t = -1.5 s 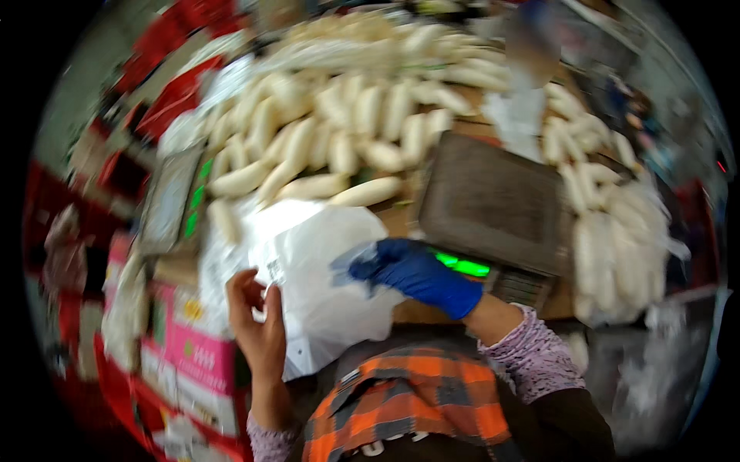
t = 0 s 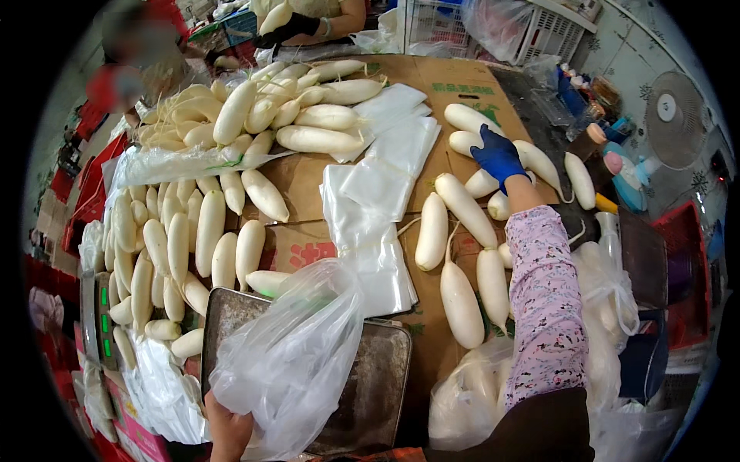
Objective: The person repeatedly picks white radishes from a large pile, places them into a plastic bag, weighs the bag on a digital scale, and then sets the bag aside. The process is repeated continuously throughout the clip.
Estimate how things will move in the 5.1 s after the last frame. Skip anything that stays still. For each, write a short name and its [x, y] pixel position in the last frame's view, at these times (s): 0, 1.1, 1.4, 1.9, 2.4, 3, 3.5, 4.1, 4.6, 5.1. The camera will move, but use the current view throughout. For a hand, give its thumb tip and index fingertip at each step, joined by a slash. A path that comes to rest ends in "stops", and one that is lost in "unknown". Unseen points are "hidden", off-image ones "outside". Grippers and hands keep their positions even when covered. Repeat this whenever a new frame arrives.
clear plastic bag: [289, 352] [329, 342] [281, 355] [282, 353] [272, 373] [276, 365] [252, 400] [289, 374] [279, 365] [280, 366]
long white radish: [484, 182] [416, 230] [297, 383] [312, 394] stops
white radish: [461, 304] [461, 304] [461, 304] [458, 305] [386, 326] [299, 357] stops
white radish: [465, 209] [465, 209] [465, 209] [465, 209] [465, 209] [461, 195] [310, 323] [242, 376] stops
left hand: [247, 395]/[244, 381] [283, 379]/[291, 361] [212, 389]/[218, 369] [199, 386]/[201, 365] [201, 388]/[219, 386] [176, 395]/[181, 369] [171, 405]/[174, 358] [154, 410]/[172, 374] [168, 411]/[170, 380] [168, 410]/[177, 381]
right hand: [475, 148]/[486, 126] [406, 256]/[371, 196] [302, 408]/[295, 360] [457, 313]/[474, 255] [388, 369]/[375, 263] [447, 207]/[457, 172] [371, 317]/[340, 282] [467, 169]/[480, 116] [470, 166]/[475, 137] [457, 151]/[472, 130]

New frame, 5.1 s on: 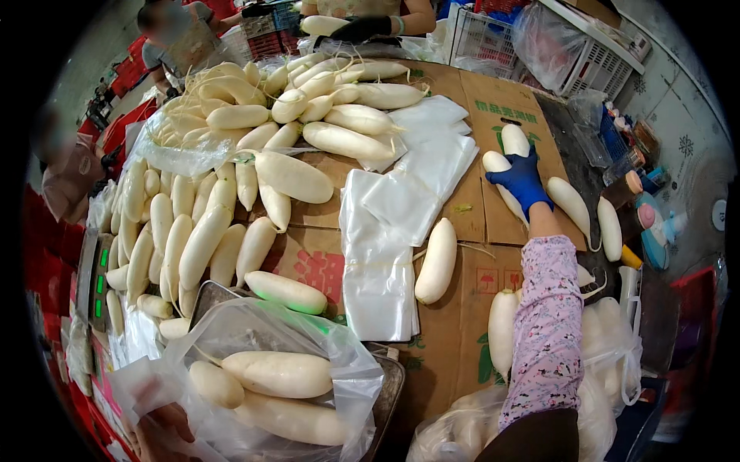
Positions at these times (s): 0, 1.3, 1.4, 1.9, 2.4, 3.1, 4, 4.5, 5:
clear plastic bag: [260, 381] [184, 454] [186, 455] outside [196, 457] [210, 440] [228, 399] [176, 450] [193, 421]
tapered white radish: [503, 177] outside outside outside outside hidden hidden hidden hidden
plump white radish: [516, 143] [435, 405] [436, 421] [447, 351] [451, 301] [224, 419] [221, 413] stops
white radish: [556, 276] [556, 276] [556, 276] [556, 276] [556, 276] [556, 276] [553, 258] outside [149, 438]
left hand: [137, 403]/[153, 374] [132, 423]/[164, 428] [134, 424]/[166, 429] [133, 441]/[171, 450] [111, 435]/[118, 388] [107, 423]/[113, 358] [115, 395]/[117, 341] [104, 411]/[107, 367] [71, 379]/[85, 353]
right hand: [489, 176]/[508, 156] [498, 438]/[496, 380] [497, 459]/[497, 400] outside/[255, 443] [441, 300]/[461, 260] [259, 452]/[223, 390] [534, 248]/[533, 237] outside/[324, 351] [322, 447]/[329, 402]

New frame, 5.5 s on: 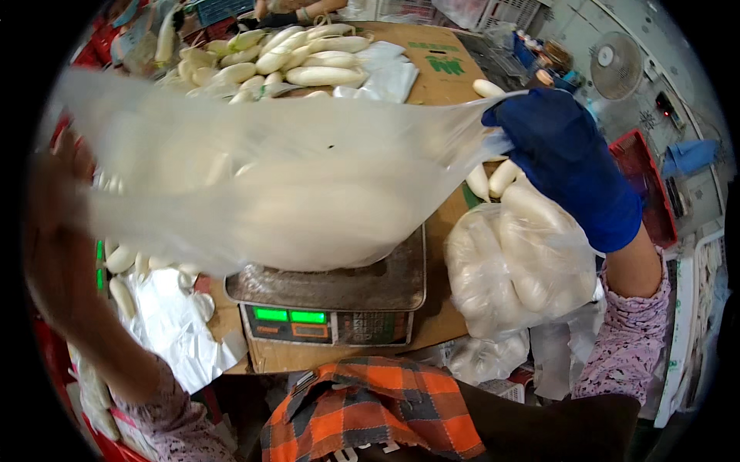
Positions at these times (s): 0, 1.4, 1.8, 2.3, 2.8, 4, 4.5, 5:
clear plastic bag: [295, 185] [288, 207] [328, 213] [309, 237] [302, 242] [236, 247] [222, 278] [222, 288]
white radish: [476, 180] [265, 198] [305, 241] hidden hidden hidden hidden hidden
long-tailed white radish: [489, 90] [489, 90] [489, 90] [489, 90] [496, 96] [225, 248] [218, 247] [242, 241]
left hand: [48, 178]/[58, 152] [203, 267]/[136, 169] [218, 260]/[183, 215] [215, 268]/[201, 248] [229, 257]/[219, 245] [181, 267]/[160, 218] [179, 282]/[175, 241] [192, 286]/[200, 265]
right hand: [518, 151]/[502, 124] [272, 210]/[265, 191] [498, 97]/[497, 93] [506, 164]/[493, 145] [497, 115]/[518, 93] [248, 202]/[253, 157] [336, 203]/[310, 153] [308, 294]/[259, 231]

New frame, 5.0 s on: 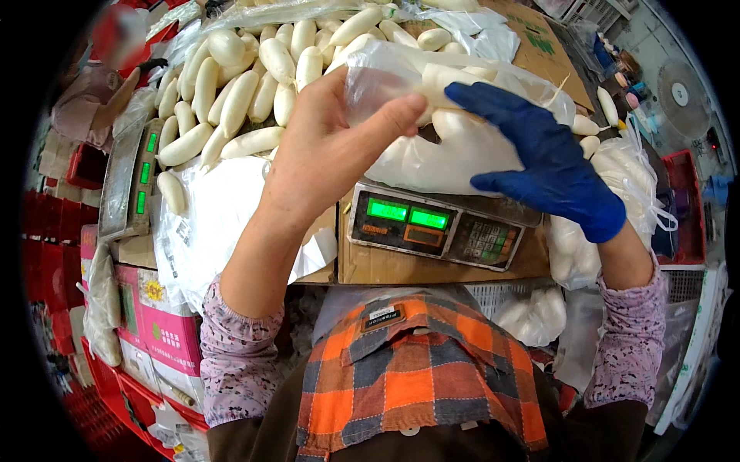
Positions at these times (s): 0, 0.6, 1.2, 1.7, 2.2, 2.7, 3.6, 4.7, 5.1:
clear plastic bag: [445, 121] [451, 109] [424, 106] [444, 105] [431, 99] [435, 77] [453, 123] [468, 123] [473, 99]
long-tailed white radish: [462, 90] [429, 84] [650, 68] [612, 104] [440, 80] [431, 91] [473, 85] stops
left hand: [416, 105]/[400, 100] [398, 97]/[391, 74] [305, 118]/[297, 80] [392, 130]/[351, 80] [348, 93]/[372, 86] [390, 100]/[371, 64] [398, 170]/[359, 97] [384, 172]/[324, 102] [408, 132]/[330, 58]
right hand: [487, 171]/[468, 92] [452, 109]/[433, 60] [668, 126]/[679, 91] [639, 163]/[650, 102] [459, 102]/[438, 56] [466, 114]/[440, 63] [523, 169]/[514, 144] [451, 175]/[455, 108] [472, 128]/[455, 92]

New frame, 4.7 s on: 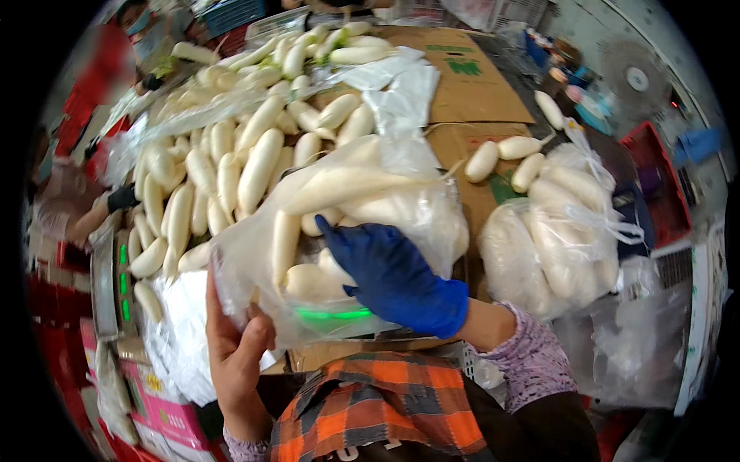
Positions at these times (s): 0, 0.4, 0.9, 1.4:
clear plastic bag: [341, 237] [298, 254] [288, 252] [357, 230]
long-tailed white radish: [353, 187] [353, 187] [327, 198] [459, 145]
left hand: [262, 319]/[212, 260] [237, 322]/[192, 239] [223, 314]/[183, 242] [225, 294]/[199, 245]
right hand: [349, 279]/[331, 220] [344, 243]/[315, 216] [347, 208]/[321, 159] [452, 154]/[470, 138]

